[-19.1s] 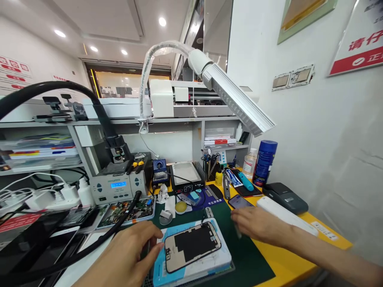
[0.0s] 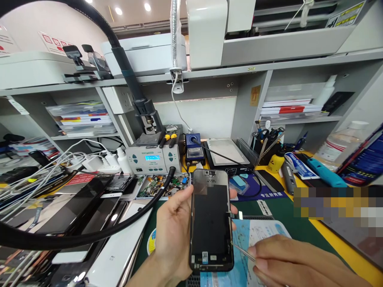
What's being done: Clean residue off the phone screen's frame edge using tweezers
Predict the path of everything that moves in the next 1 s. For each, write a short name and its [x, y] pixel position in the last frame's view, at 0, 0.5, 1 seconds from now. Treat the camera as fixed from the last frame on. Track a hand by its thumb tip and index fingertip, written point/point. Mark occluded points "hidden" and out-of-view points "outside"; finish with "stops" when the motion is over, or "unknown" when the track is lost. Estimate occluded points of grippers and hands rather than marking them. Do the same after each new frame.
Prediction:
left hand: [194, 185]/[232, 192] [195, 185]/[233, 194] [203, 190]/[230, 192]

